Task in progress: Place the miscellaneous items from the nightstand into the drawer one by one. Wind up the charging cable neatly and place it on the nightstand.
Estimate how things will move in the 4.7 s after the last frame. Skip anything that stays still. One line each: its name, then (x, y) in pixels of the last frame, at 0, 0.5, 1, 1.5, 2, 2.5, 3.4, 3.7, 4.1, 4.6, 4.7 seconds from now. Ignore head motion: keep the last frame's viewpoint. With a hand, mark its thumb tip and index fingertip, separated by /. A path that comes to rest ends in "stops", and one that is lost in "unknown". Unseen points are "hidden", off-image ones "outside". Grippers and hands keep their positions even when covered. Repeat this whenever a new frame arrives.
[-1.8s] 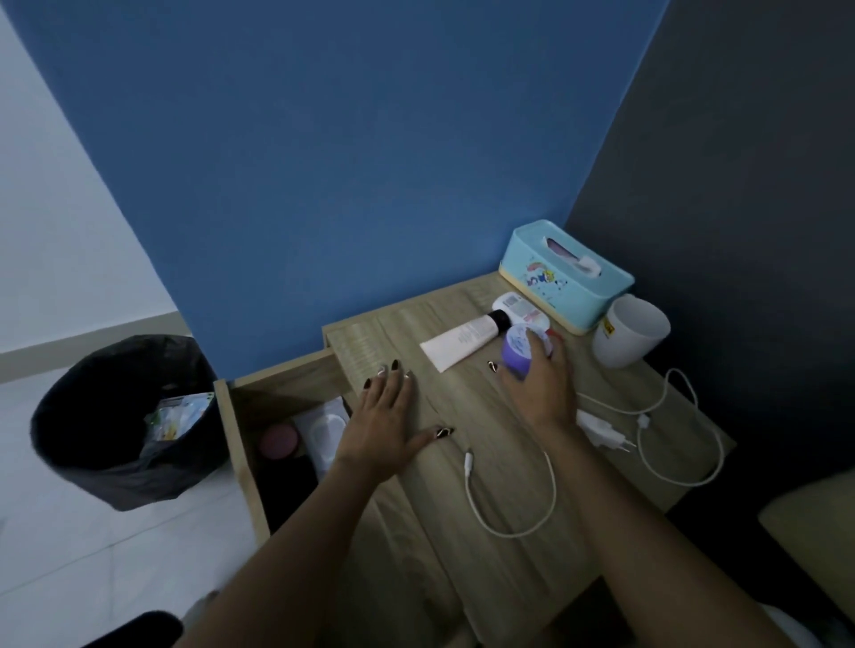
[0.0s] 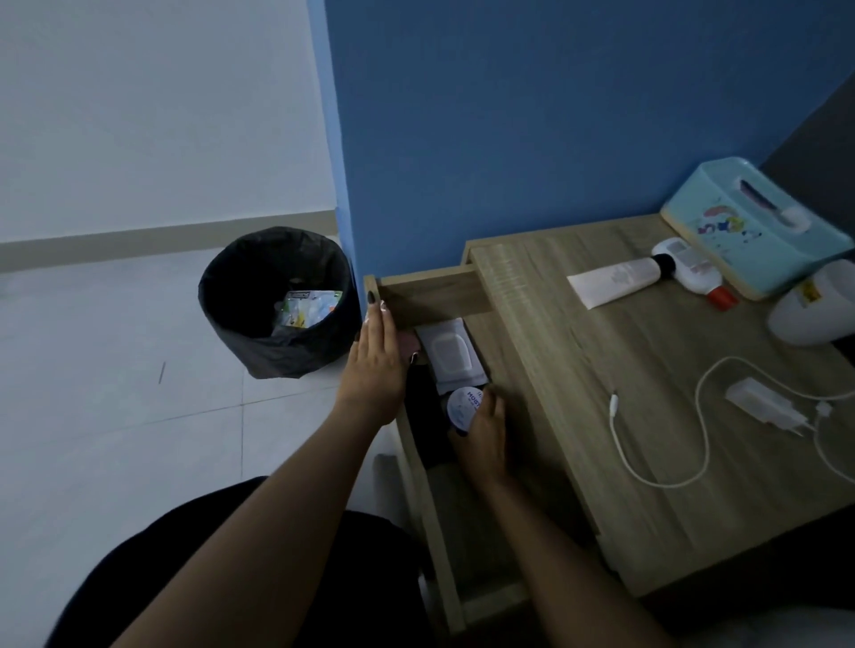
wooden drawer: (474, 448) (474, 446) (474, 450) (476, 442) (480, 438) (505, 433) (518, 424) (522, 404) hidden hidden hidden
white charging cable: (728, 359) (728, 359) (728, 359) (728, 359) (728, 359) (728, 359) (728, 359) (728, 359) (728, 359) (743, 383) (745, 374)
left hand: (409, 350)/(379, 304) (410, 354)/(382, 306) (408, 356)/(380, 309) (407, 355)/(376, 308) (412, 335)/(380, 308) (486, 306)/(445, 300) (545, 318)/(476, 289) (569, 309)/(503, 280) (774, 350)/(749, 309) (741, 358)/(725, 344) (738, 341)/(736, 334)
right hand: (447, 430)/(488, 390) (446, 432)/(490, 387) (434, 431)/(478, 377) (612, 380)/(617, 355) (615, 383)/(621, 356) (612, 383)/(619, 358) (615, 386)/(623, 357) (631, 364)/(623, 346) (812, 378)/(803, 356) (831, 395)/(840, 384) (830, 398)/(851, 388)

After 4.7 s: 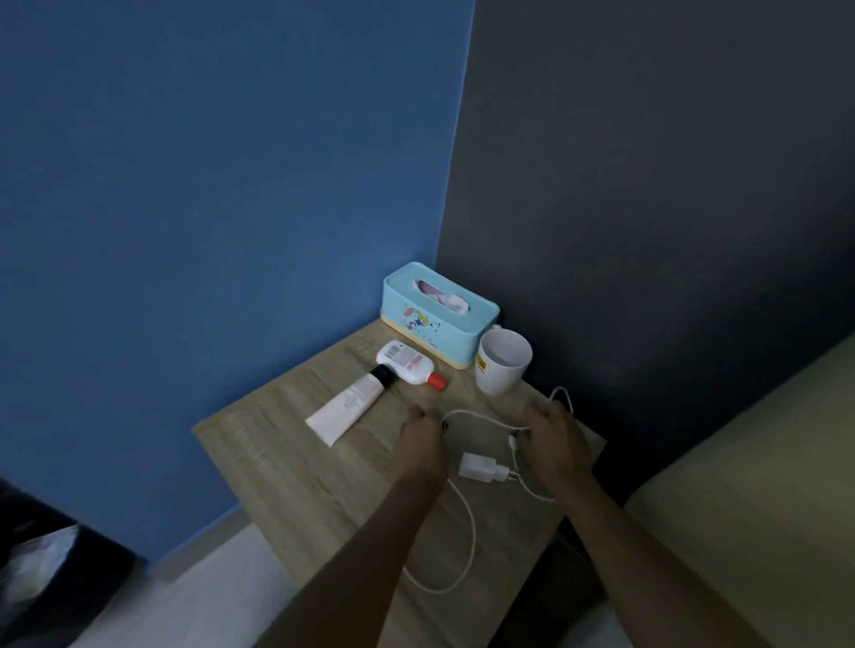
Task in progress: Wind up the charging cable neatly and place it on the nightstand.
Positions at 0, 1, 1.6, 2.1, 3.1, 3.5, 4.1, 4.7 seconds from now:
white charging cable: (488, 420) (481, 310) (477, 64) (325, 143) (282, 67) (211, 38) (247, 66) hidden
left hand: (439, 426)/(441, 416) (366, 344)/(384, 331) (262, 128)/(281, 186) unknown
right hand: (520, 434)/(530, 418) (587, 139)/(533, 165) outside (376, 147)/(317, 149) outside/(112, 52) (129, 89)/(90, 147) unknown

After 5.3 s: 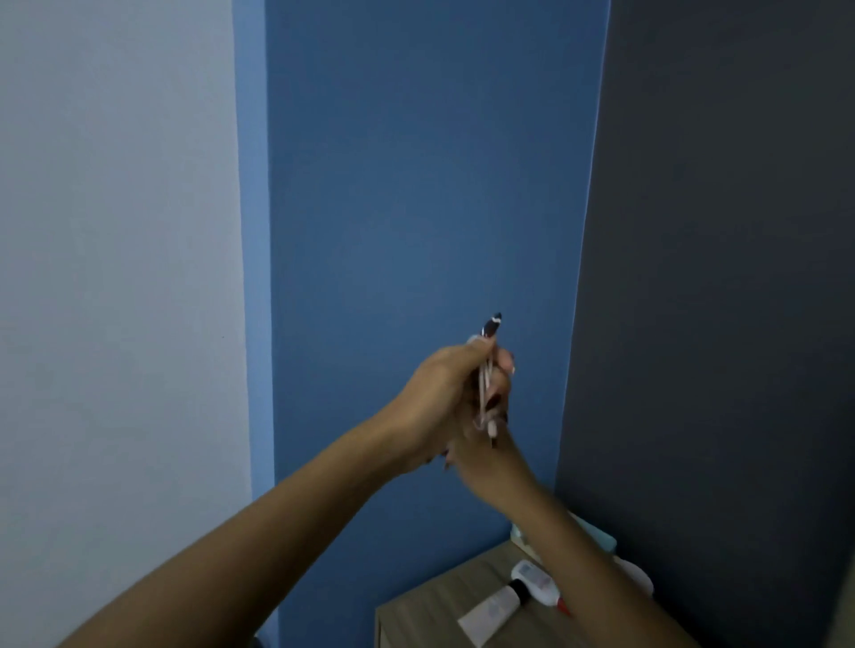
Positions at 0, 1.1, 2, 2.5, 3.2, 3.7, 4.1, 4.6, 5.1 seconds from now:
white charging cable: (484, 387) (460, 455) (475, 450) (482, 447) (510, 442) (503, 472) (498, 476) (504, 473) (511, 469)
left hand: (490, 335)/(508, 382) (481, 412)/(450, 451) (479, 410)/(449, 446) (489, 378)/(457, 439) (494, 415)/(503, 427) (485, 458)/(495, 457) (471, 452)/(485, 473) (477, 450)/(494, 465) (491, 453)/(499, 464)
right hand: (447, 425)/(435, 420) (480, 433)/(468, 385) (508, 436)/(485, 428) (496, 439)/(490, 435) (533, 444)/(528, 438) (531, 475)/(519, 466) (520, 485)/(511, 458) (521, 470)/(517, 452) (528, 467)/(523, 458)

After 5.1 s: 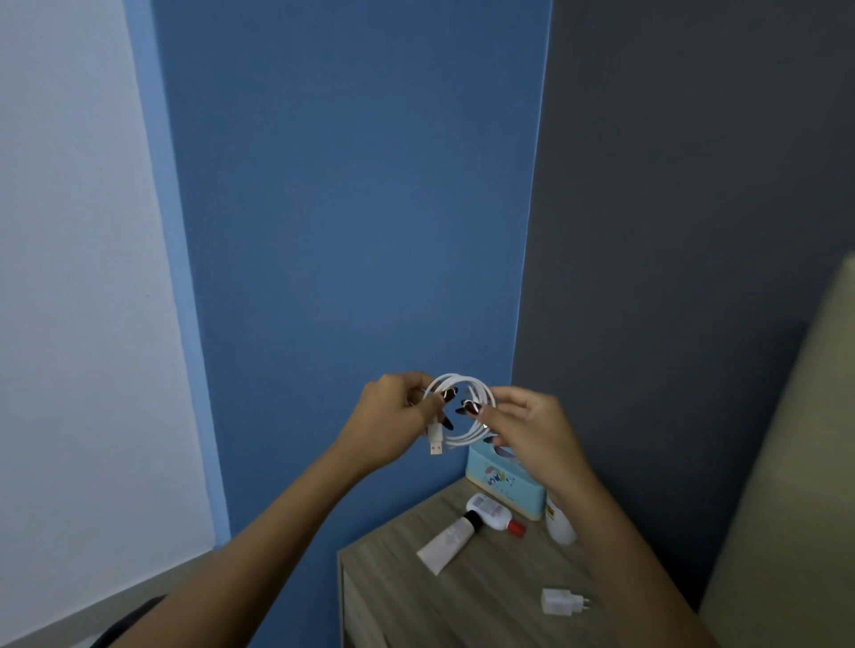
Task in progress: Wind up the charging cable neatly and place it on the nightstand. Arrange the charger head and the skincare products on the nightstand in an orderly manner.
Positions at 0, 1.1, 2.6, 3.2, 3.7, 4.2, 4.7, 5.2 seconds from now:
white charging cable: (458, 409) (507, 441) (615, 582) stops
white charger head: (561, 603) (561, 603) (561, 603) (539, 573) (536, 586) (563, 559) (571, 557) (573, 558)
left hand: (438, 395)/(446, 404) (491, 425)/(503, 413) (536, 576)/(538, 558) (546, 576)/(537, 565) (531, 587)/(526, 590) (571, 574)/(546, 530) (575, 568)/(550, 527) (578, 569)/(551, 527)
right hand: (475, 405)/(470, 397) (536, 439)/(531, 425) (626, 583)/(640, 572) (574, 617)/(587, 607) (567, 619)/(584, 615) (564, 626)/(580, 621) (560, 617)/(586, 611) (556, 626)/(587, 613)

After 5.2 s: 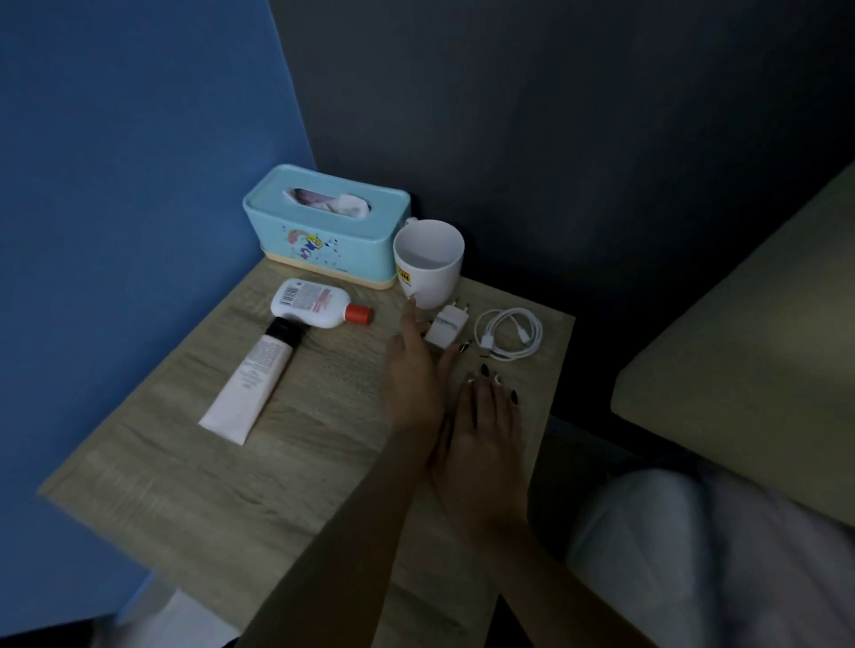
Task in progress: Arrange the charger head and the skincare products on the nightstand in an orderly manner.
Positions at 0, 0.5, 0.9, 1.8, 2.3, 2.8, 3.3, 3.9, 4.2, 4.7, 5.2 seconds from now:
pale pink tube with black cap: (250, 383) (250, 383) (250, 383) (249, 393) (347, 352) (348, 351) (325, 262) (330, 258) (333, 248) stops
white bottle with red cap: (317, 303) (317, 303) (317, 303) (317, 303) (324, 306) (281, 279) (271, 266) (265, 262) (265, 260) (269, 257) (272, 256)
left hand: (456, 341)/(409, 297) (376, 386)/(374, 352) (71, 516)/(105, 481) (214, 320)/(215, 302) (303, 330)/(307, 272) (290, 287)/(281, 274) (261, 280)/(269, 252) (298, 287)/(228, 250) (291, 276)/(242, 252) (292, 278)/(249, 253) (296, 279)/(252, 256)
right hand: (436, 426)/(473, 388) (525, 373)/(531, 356) (414, 464)/(432, 468) (267, 382)/(247, 365) (342, 365)/(338, 344) (341, 364)/(338, 339) (321, 282)/(327, 258) (331, 298)/(338, 278) (334, 293)/(336, 273) (339, 297)/(338, 273) (343, 309)/(340, 274)

